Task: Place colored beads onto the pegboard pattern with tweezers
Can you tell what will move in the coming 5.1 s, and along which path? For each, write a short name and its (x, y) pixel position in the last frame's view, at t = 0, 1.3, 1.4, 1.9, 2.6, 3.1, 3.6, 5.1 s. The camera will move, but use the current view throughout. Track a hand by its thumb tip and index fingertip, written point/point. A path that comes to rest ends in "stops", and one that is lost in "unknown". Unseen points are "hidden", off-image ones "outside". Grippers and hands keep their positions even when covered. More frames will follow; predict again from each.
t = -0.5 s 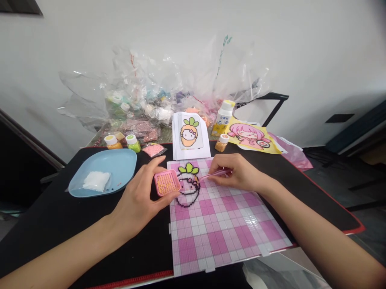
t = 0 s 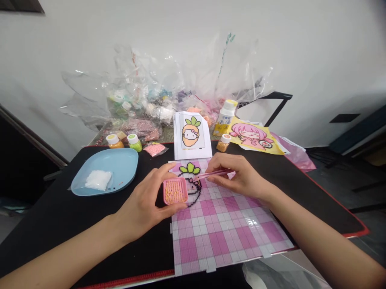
small pink bead tray: (175, 191) (181, 197) (181, 197) (175, 191) (174, 191) (175, 191) (176, 193) (178, 194)
pink tweezers: (212, 174) (204, 184) (205, 181) (216, 175) (215, 176) (215, 176) (213, 175) (204, 183)
left hand: (183, 205)/(176, 163) (189, 212)/(185, 167) (189, 211)/(183, 167) (184, 203)/(174, 163) (184, 202)/(176, 164) (183, 203)/(176, 164) (184, 207)/(178, 166) (187, 209)/(180, 166)
right hand: (206, 179)/(208, 177) (200, 189)/(198, 188) (202, 185)/(201, 186) (211, 179)/(217, 179) (210, 181)/(214, 180) (210, 181)/(213, 180) (208, 180)/(209, 179) (200, 187)/(198, 187)

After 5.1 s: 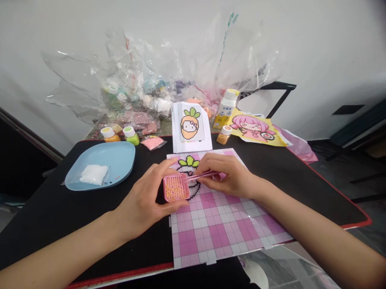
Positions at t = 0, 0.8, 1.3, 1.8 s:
pink tweezers: (203, 175) (215, 164) (216, 167) (217, 168)
right hand: (199, 180)/(197, 179) (209, 167)/(212, 168) (211, 172)/(217, 172) (211, 173)/(216, 172)

